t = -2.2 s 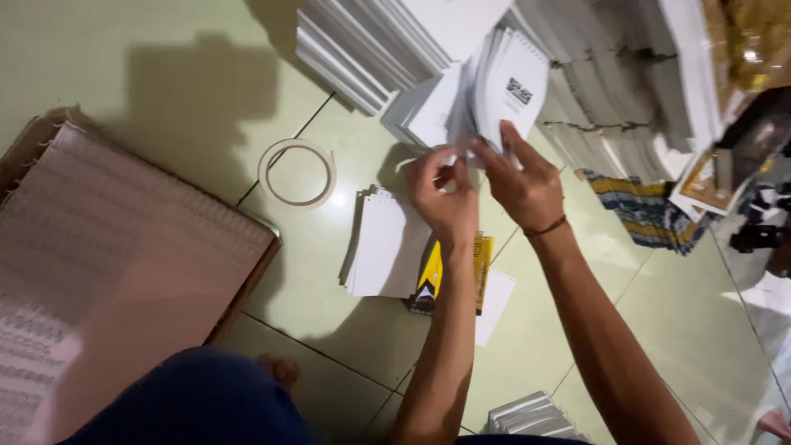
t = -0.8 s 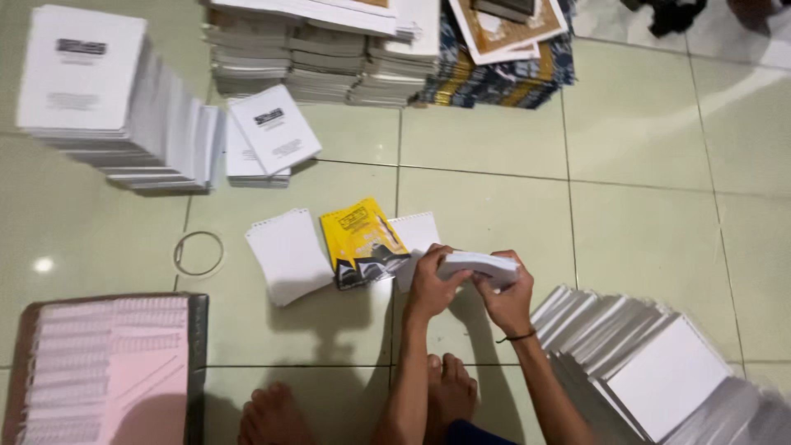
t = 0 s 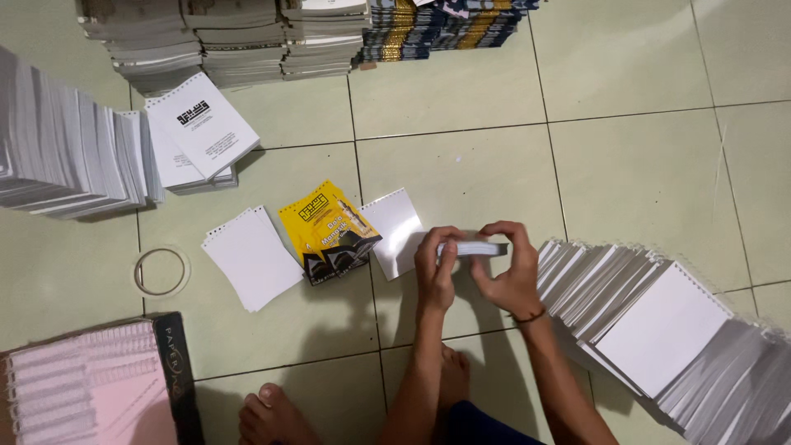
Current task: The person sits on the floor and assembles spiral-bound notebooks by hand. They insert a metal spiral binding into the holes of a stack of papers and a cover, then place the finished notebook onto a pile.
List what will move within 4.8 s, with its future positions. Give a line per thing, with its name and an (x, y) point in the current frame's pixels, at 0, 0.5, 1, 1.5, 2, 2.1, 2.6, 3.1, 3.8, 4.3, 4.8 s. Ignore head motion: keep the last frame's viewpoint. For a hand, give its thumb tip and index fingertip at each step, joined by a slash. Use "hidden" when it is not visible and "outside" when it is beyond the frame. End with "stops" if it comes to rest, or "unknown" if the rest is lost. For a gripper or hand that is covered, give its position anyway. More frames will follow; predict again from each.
stack of punched white pages: (472, 248) (450, 254) (447, 261) (446, 260) (448, 253) (452, 249) (421, 281) (273, 283) (236, 305) (236, 320) (220, 339)
yellow printed cover: (330, 230) (330, 230) (330, 230) (330, 230) (330, 230) (330, 230) (330, 230) (333, 229) (339, 227) (290, 272) (248, 326)
left hand: (450, 240)/(464, 234) (419, 253)/(407, 218) (422, 241)/(421, 247) (430, 254)/(421, 246) (436, 263)/(412, 237) (441, 256)/(404, 229) (430, 285)/(408, 239) (282, 278)/(250, 267) (239, 301)/(218, 300) (236, 308)/(223, 309) (211, 325)/(194, 338)
right hand: (474, 256)/(490, 231) (479, 261)/(471, 253) (452, 264)/(470, 256) (453, 262)/(469, 256) (462, 269)/(474, 249) (463, 264)/(477, 239) (430, 276)/(424, 260) (337, 238)/(352, 211) (338, 231)/(352, 233) (289, 273)/(303, 287) (261, 276)/(270, 253)

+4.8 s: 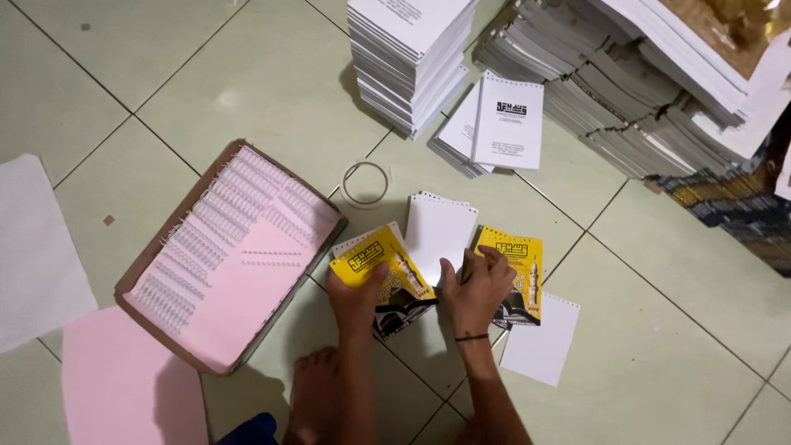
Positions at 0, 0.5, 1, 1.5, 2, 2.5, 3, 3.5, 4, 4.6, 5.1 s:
stack of punched white pages: (381, 279) (379, 281) (402, 278) (565, 351) (617, 412) (606, 400) (586, 380) (605, 412) (590, 421) (598, 422) (594, 402)
yellow printed cover: (383, 279) (381, 282) (405, 280) hidden hidden hidden hidden hidden hidden hidden hidden
blank white punched cover: (439, 235) (430, 238) (505, 259) (553, 355) hidden hidden hidden hidden hidden hidden hidden
left hand: (389, 266)/(363, 259) (389, 266)/(363, 260) (404, 265)/(389, 250) (555, 366)/(530, 303) (620, 402)/(608, 384) (593, 417)/(592, 379) (561, 380)/(582, 371) (588, 403)/(583, 379) (576, 414)/(587, 392) (585, 400)/(588, 395) (567, 395)/(571, 375)
right hand: (443, 263)/(467, 255) (444, 261)/(458, 262) (515, 290)/(507, 304) (537, 364)/(575, 351) (595, 402)/(621, 414) (595, 402)/(619, 412) (608, 423)/(641, 374) outside (581, 434)/outside (599, 420)/outside (592, 412)/(605, 407)

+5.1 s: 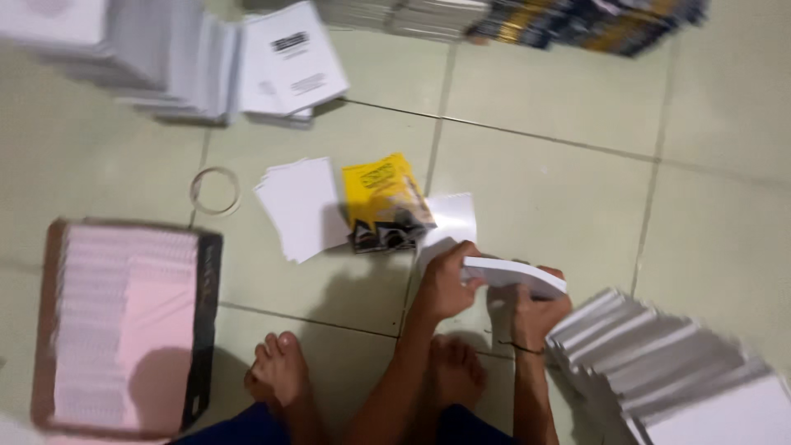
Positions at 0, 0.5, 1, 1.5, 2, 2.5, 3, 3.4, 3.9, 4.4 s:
stack of punched white pages: (514, 276) (364, 279) (146, 375) (116, 358) (322, 250) (449, 291) (395, 289) (373, 277) (360, 277) (371, 271)
blank white punched cover: hidden (366, 283) (147, 375) (117, 359) (322, 252) (449, 295) (395, 293) (373, 281) (360, 281) (371, 275)
white wire spiral binding: hidden hidden hidden (132, 245) (276, 188) (462, 401) (375, 215) (356, 203) (348, 206) (366, 212)
left hand: (483, 282)/(477, 263) (357, 304)/(345, 260) (129, 366)/(113, 385) (131, 361)/(85, 348) (321, 262)/(311, 222) (449, 314)/(441, 235) (416, 291)/(407, 223) (389, 282)/(380, 228) (379, 290)/(372, 238) (369, 284)/(370, 248)
right hand: (524, 285)/(532, 275) (380, 278)/(379, 261) (152, 327)/(136, 304) (121, 236)/(107, 242) (285, 227)/(263, 166) (420, 382)/(403, 243) (391, 242)/(356, 177) (362, 223)/(337, 171) (321, 225)/(335, 197) (348, 239)/(353, 218)

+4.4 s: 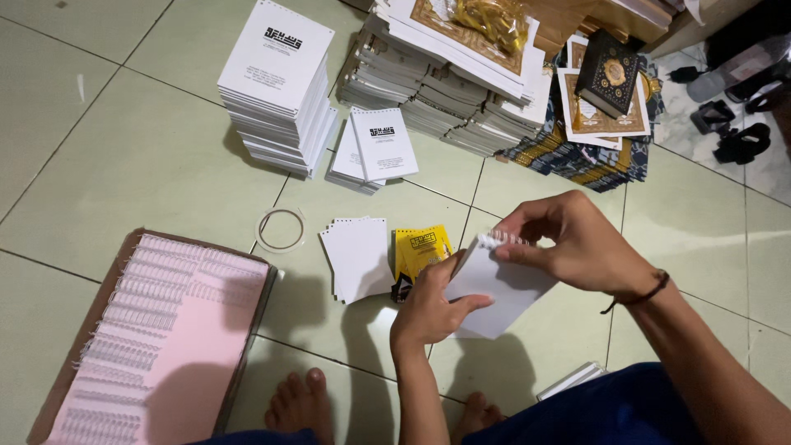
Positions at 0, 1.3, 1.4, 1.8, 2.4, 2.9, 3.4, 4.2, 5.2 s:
stack of punched white pages: (498, 286) (505, 289) (504, 287) (500, 285) (488, 281) (485, 278) (496, 269) (524, 284) (528, 270)
blank white punched cover: (498, 288) (505, 291) (504, 290) (500, 287) (488, 284) (485, 281) (496, 272) (526, 286) (524, 283)
white wire spiral binding: (510, 242) (520, 239) (521, 237) (518, 236) (504, 237) (508, 235) (517, 230) (553, 234) (549, 245)
left hand: (488, 297)/(483, 273) (494, 301)/(495, 265) (492, 302)/(493, 265) (492, 298)/(490, 255) (484, 292)/(475, 260) (481, 289)/(475, 258) (492, 280)/(490, 256) (520, 285)/(502, 269) (507, 279)/(513, 263)
right hand: (497, 259)/(494, 247) (489, 250)/(494, 246) (486, 243)/(493, 244) (483, 242)/(494, 235) (507, 237)/(508, 242) (496, 251)/(503, 239) (492, 239)/(494, 234) (526, 236)/(525, 240) (518, 260)/(517, 247)

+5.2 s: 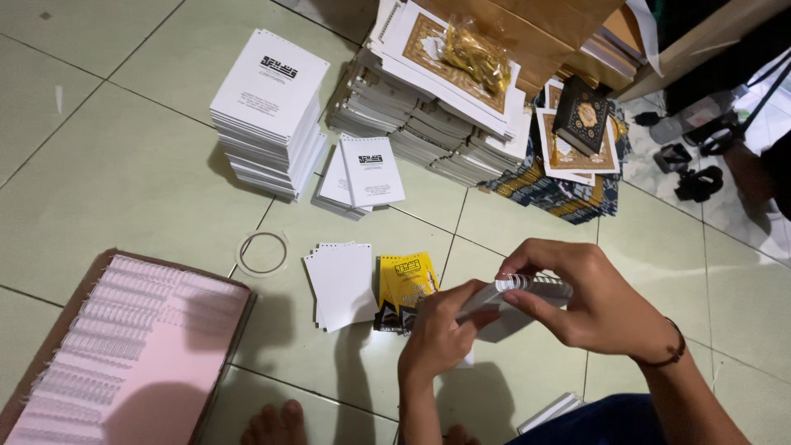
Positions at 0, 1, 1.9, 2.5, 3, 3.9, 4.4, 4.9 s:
stack of punched white pages: (513, 304) (508, 294) (517, 304) (494, 368) (492, 383) (460, 396) stops
white wire spiral binding: (534, 282) (527, 268) (537, 288) (520, 398) (510, 434) hidden hidden hidden
left hand: (491, 312)/(497, 296) (496, 298)/(493, 288) (510, 305)/(510, 286) (447, 367)/(504, 343) (445, 382)/(500, 367) outside/(467, 412) (385, 407)/(468, 411) (423, 383)/(472, 401)
right hand: (504, 295)/(503, 282) (500, 280)/(498, 267) (508, 299)/(516, 293) (516, 391)/(516, 376) (498, 434)/(500, 418) outside/(508, 436) outside outside

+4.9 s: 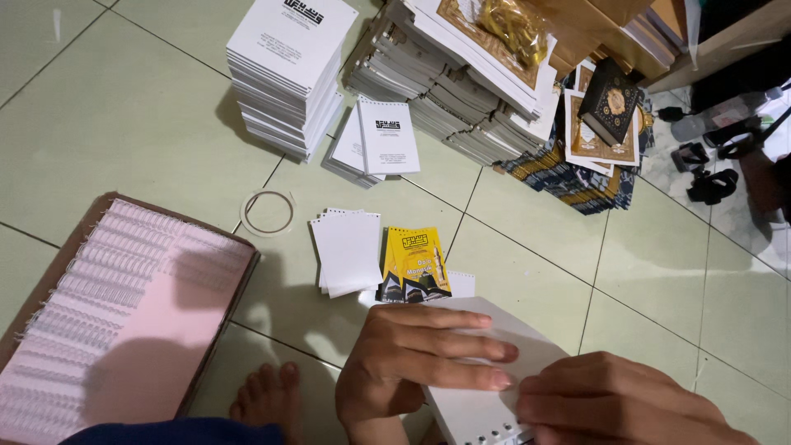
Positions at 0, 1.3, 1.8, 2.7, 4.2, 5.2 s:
stack of punched white pages: (492, 371) (487, 359) (487, 345) (478, 337) (466, 342) (483, 348)
white wire spiral binding: hidden (510, 431) (510, 411) (506, 396) (500, 403) (514, 420)
left hand: (454, 356)/(502, 379) (438, 335)/(495, 361) (453, 326)/(497, 343) (436, 313)/(485, 331) (438, 327)/(475, 346) (434, 332)/(490, 347)
right hand: outside (524, 440)/(532, 410) (528, 391)/(536, 400) (531, 369)/(531, 371) (524, 385)/(527, 378) (542, 400)/(563, 397)

